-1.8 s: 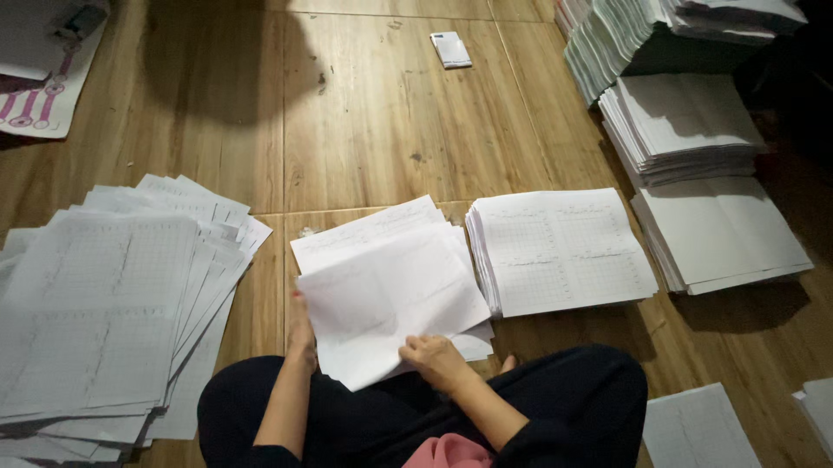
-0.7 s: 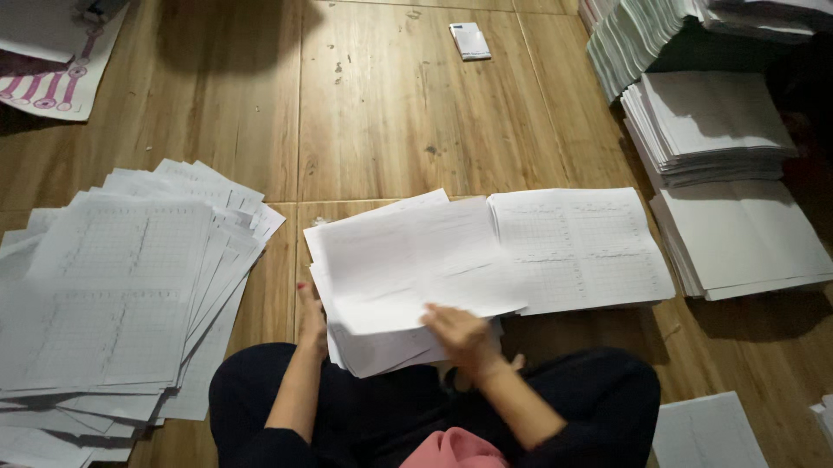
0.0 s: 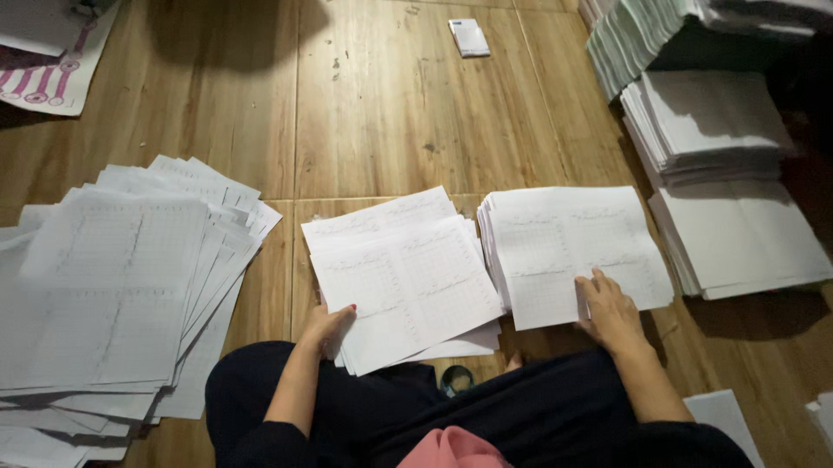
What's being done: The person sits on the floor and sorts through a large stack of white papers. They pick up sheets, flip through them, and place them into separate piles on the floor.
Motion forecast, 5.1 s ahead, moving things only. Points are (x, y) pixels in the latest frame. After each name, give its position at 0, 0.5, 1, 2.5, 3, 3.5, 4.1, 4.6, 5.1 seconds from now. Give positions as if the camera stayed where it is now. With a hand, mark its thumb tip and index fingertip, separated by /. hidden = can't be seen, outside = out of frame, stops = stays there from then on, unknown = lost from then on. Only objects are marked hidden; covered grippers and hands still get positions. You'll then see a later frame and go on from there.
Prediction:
bunch of white printed sheets: (406, 294) (407, 295) (353, 300) (119, 278) (132, 290) stops
white printed sheet: (577, 256) (580, 250) (434, 272) hidden hidden hidden hidden hidden hidden
white printed sheet: hidden hidden (572, 252) (572, 252) (572, 252) (572, 252) (572, 252) (572, 252) (502, 262)
left hand: (359, 319)/(348, 318) (353, 316)/(345, 307) (327, 291)/(347, 311) (98, 366)/(63, 374) (205, 311)/(127, 317) (459, 411)/(460, 370) outside (433, 352)/(431, 351) (372, 287)/(420, 308)
right hand: (582, 332)/(579, 288) (594, 320)/(588, 311) (436, 328)/(428, 330) (436, 335)/(429, 319) (442, 403)/(437, 401) (448, 384)/(438, 364) (444, 355)/(443, 356) (510, 333)/(526, 301) (506, 325)/(492, 311)

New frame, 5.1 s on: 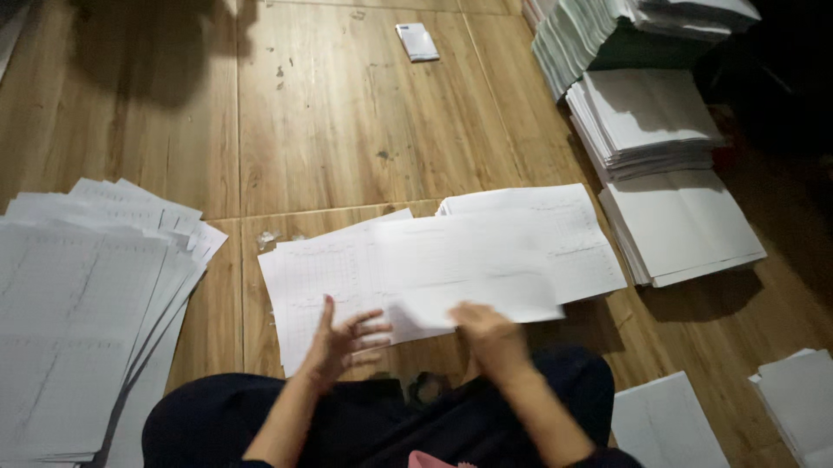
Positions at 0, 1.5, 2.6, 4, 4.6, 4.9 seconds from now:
left hand: (328, 309)/(381, 326) (307, 330)/(293, 322) (305, 328)/(288, 323) (304, 332)/(291, 328) (294, 333)/(290, 327) (295, 336)/(292, 328)
right hand: (468, 336)/(453, 323) (449, 330)/(444, 300) (438, 333)/(434, 304) (551, 331)/(547, 300) (555, 305)/(550, 304) (565, 307)/(555, 303)

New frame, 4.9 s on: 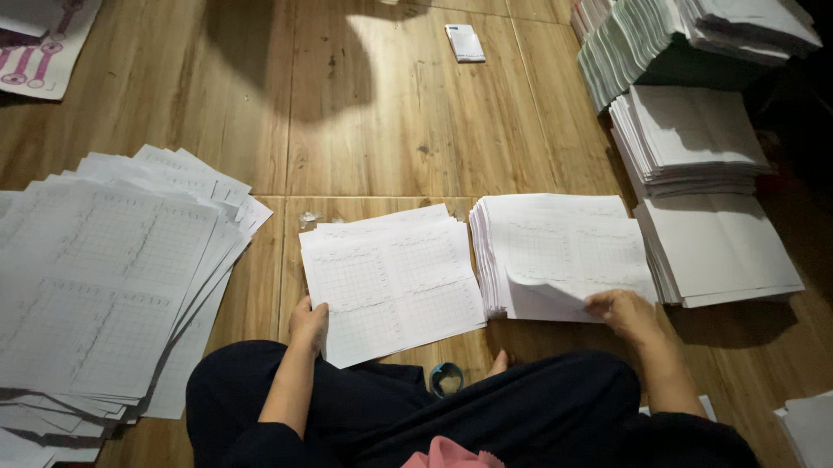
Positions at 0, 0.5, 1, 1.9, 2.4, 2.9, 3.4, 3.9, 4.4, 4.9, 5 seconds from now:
white printed sheet: (573, 260) (388, 284) hidden hidden hidden hidden hidden hidden hidden hidden hidden
white printed sheet: hidden hidden hidden (569, 258) (569, 258) (394, 286) hidden hidden hidden hidden hidden
white printed sheet: hidden hidden hidden hidden hidden (577, 262) (573, 259) (560, 249) (389, 303) hidden hidden
left hand: (328, 313)/(325, 305) (266, 290)/(317, 305) (336, 309)/(324, 305) (341, 302)/(322, 299) (334, 315)/(320, 306) (279, 290)/(325, 298) (334, 312)/(318, 307) (323, 302)/(318, 305) (309, 281)/(324, 302) (335, 315)/(319, 306) (332, 315)/(318, 306)
right hand: (598, 313)/(588, 309) (402, 339)/(390, 334) (566, 336)/(569, 288) (445, 351)/(437, 316) (589, 316)/(584, 307) (392, 360)/(381, 339) (582, 345)/(579, 285) (581, 291)/(564, 287) (410, 359)/(399, 348) (604, 340)/(594, 299) (612, 326)/(597, 307)

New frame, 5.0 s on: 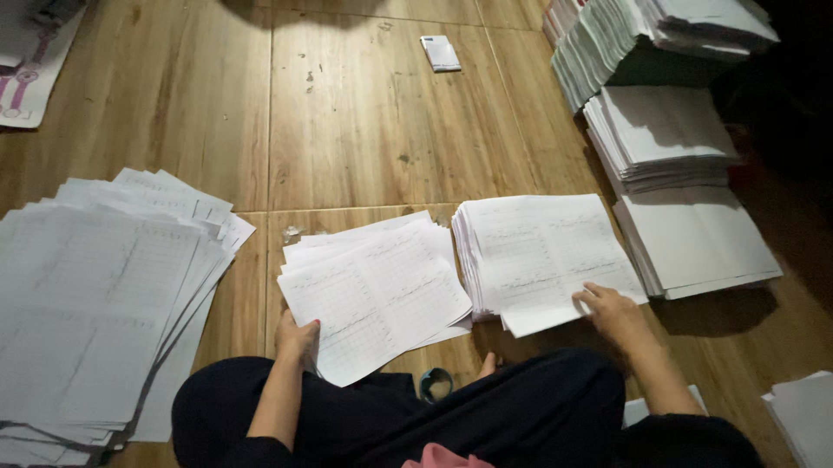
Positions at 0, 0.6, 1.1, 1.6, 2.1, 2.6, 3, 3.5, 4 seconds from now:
white printed sheet: (553, 263) (367, 311) hidden hidden hidden hidden hidden hidden hidden
white printed sheet: hidden (548, 265) (551, 261) (500, 249) (511, 245) (549, 262) (477, 232) (361, 310) hidden
left hand: (319, 327)/(305, 319) (249, 300)/(305, 303) (319, 306)/(297, 313) (301, 300)/(308, 315) (301, 299)/(308, 312) (303, 295)/(309, 307) (284, 292)/(311, 306) (256, 302)/(302, 298) (322, 314)/(300, 315)
right hand: (594, 323)/(578, 304) (399, 338)/(384, 337) (551, 341)/(544, 283) (532, 296)/(511, 287) (540, 298)/(538, 295) (562, 318)/(567, 318) (492, 285)/(482, 279) (408, 374)/(393, 354) (514, 339)/(517, 309)

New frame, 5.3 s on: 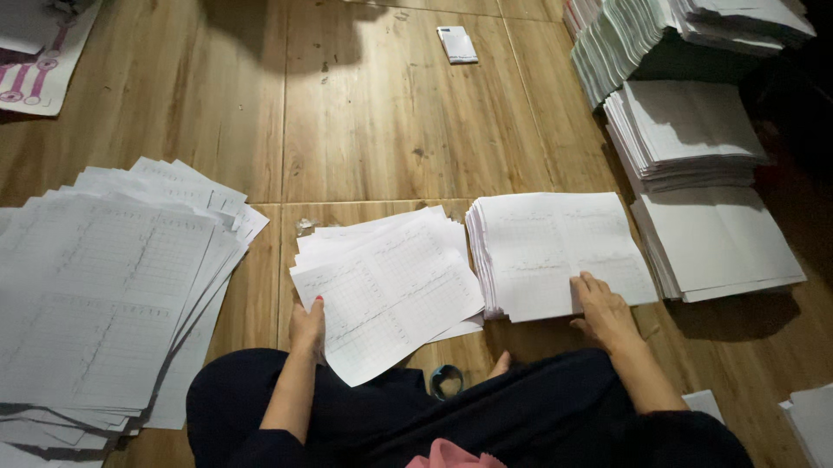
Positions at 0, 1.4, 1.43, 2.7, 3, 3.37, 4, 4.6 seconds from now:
white printed sheet: hidden hidden hidden hidden hidden hidden (566, 256) (533, 257)
left hand: (322, 301)/(310, 304) (332, 317)/(313, 311) (331, 315)/(314, 310) (336, 316)/(319, 312) (341, 313)/(327, 310) (324, 306)/(324, 308) (328, 272)/(336, 284) (309, 285)/(325, 298)
right hand: (579, 331)/(575, 289) (599, 322)/(588, 308) (602, 318)/(591, 310) (515, 325)/(519, 322) (564, 339)/(568, 296) (556, 307)/(539, 295) (499, 332)/(505, 295) (522, 295)/(510, 287)

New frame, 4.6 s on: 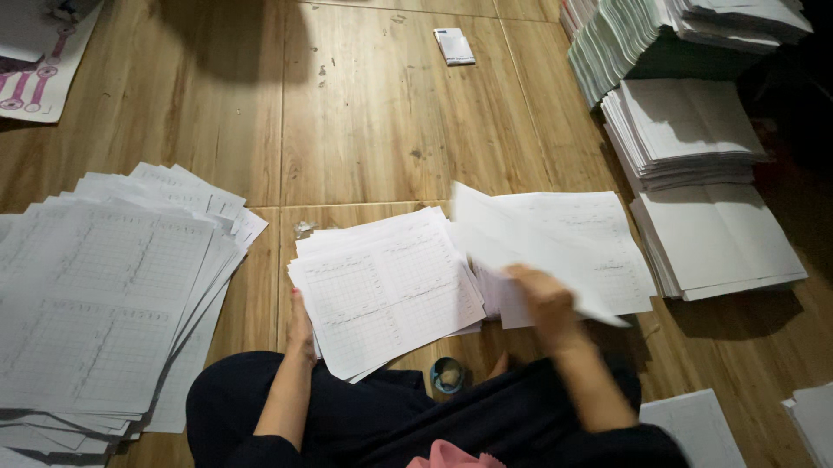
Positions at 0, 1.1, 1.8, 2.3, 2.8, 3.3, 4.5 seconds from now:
bunch of white printed sheets: (387, 299) (70, 249) (92, 324) stops
white printed sheet: hidden (562, 257) (564, 254) (431, 266) (394, 296) (393, 297) hidden
white printed sheet: hidden hidden hidden (563, 249) (563, 249) (562, 256) (390, 298)
left hand: (305, 286)/(321, 299) (23, 336)/(20, 326) (295, 305)/(271, 292) (313, 285)/(366, 295) (353, 309)/(340, 310) (344, 315)/(329, 305) (340, 316)/(326, 307)
right hand: (517, 293)/(506, 284) (567, 335)/(567, 289) (576, 317)/(575, 310) (442, 329)/(430, 319) (419, 346)/(425, 331) (563, 332)/(562, 296) (559, 343)/(564, 293)

